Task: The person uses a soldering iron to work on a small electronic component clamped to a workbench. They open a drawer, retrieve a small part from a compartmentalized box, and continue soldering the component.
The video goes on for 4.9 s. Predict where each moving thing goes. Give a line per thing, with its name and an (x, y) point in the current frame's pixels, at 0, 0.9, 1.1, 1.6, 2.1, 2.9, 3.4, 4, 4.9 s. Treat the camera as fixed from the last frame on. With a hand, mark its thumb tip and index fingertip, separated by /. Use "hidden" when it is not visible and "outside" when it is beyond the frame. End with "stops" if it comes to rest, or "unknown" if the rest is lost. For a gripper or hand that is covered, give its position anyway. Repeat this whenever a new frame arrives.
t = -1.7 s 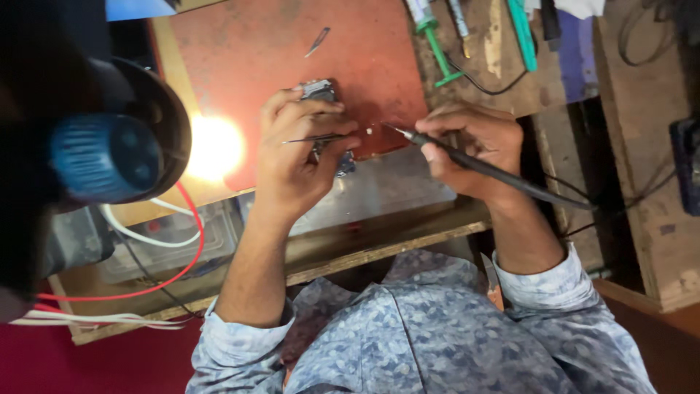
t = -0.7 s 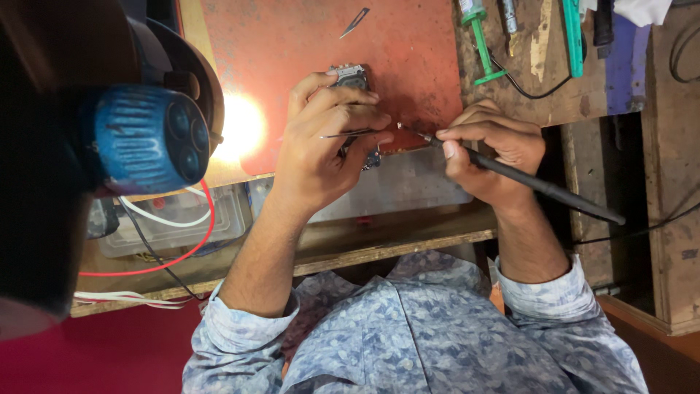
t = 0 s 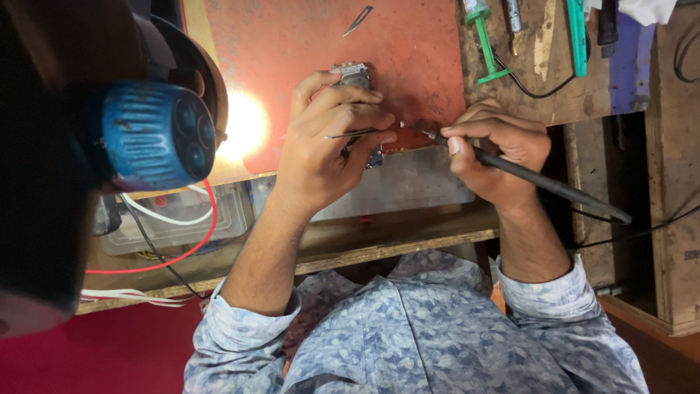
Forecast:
black soldering iron: (515, 170) (515, 172) (515, 171) (514, 173) (515, 172) (516, 173) (519, 175) (676, 226) (676, 222)
right hand: (451, 137)/(450, 130) (452, 138)/(452, 132) (451, 138)/(451, 133) (452, 137)/(451, 134) (453, 137)/(451, 133) (454, 137)/(453, 133) (458, 136)/(459, 132) (682, 162)/(670, 164) (671, 154)/(655, 158)

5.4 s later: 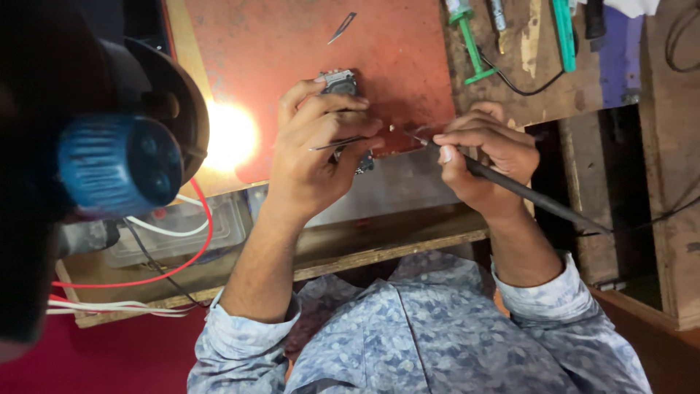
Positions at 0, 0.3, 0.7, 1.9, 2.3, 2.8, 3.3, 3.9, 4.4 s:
black soldering iron: (505, 182) (495, 179) (495, 177) (493, 173) (494, 177) stops

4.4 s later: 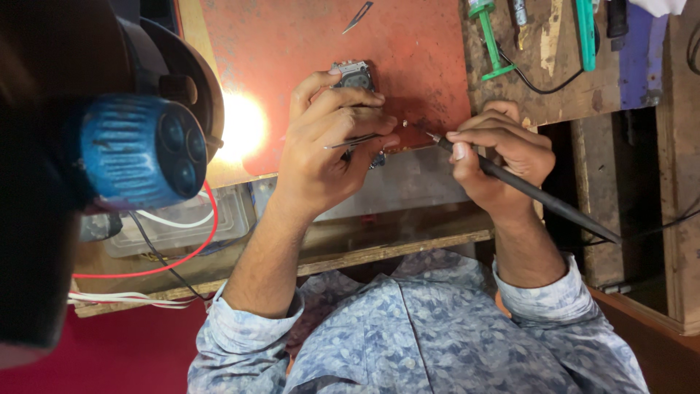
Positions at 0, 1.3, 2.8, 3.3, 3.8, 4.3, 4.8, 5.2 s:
black soldering iron: (514, 181) (512, 184) (517, 187) (532, 192) (517, 200) stops
thin metal tweezers: (358, 140) (357, 140) (358, 141) (347, 128) (332, 130) (358, 143) stops
left hand: (393, 139)/(386, 126) (390, 137)/(387, 126) (391, 138)/(387, 126) (390, 128)/(379, 121) (380, 124)/(368, 121) (395, 143)/(393, 138) stops
right hand: (452, 141)/(457, 139) (450, 143)/(453, 142) (457, 141)/(460, 137) (483, 140)/(480, 134) (456, 151)/(459, 145) (460, 152)/(463, 148) (457, 152)/(457, 146) (457, 151)/(457, 146)

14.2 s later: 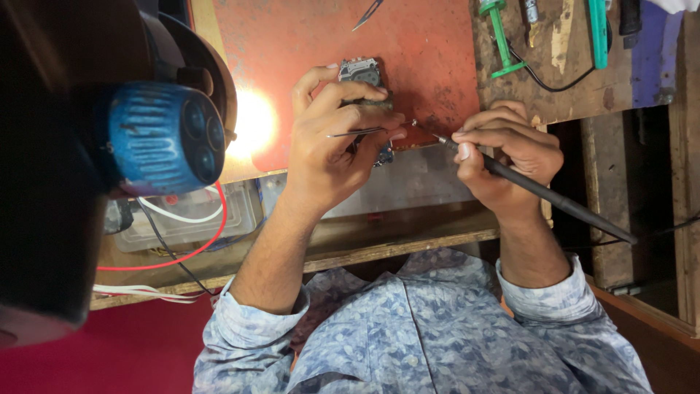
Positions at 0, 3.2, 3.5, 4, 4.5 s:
wooden drawer: (324, 216) (324, 216) (289, 214) hidden hidden
left hand: (396, 131)/(395, 123) (151, 266)/(148, 272) (227, 272)/(222, 282) (191, 170)/(195, 174) (274, 191)/(268, 203)
right hand: (461, 140)/(464, 138) (648, 232)/(635, 207) (442, 241)/(447, 236) (413, 131)/(425, 132) (371, 132)/(369, 126)

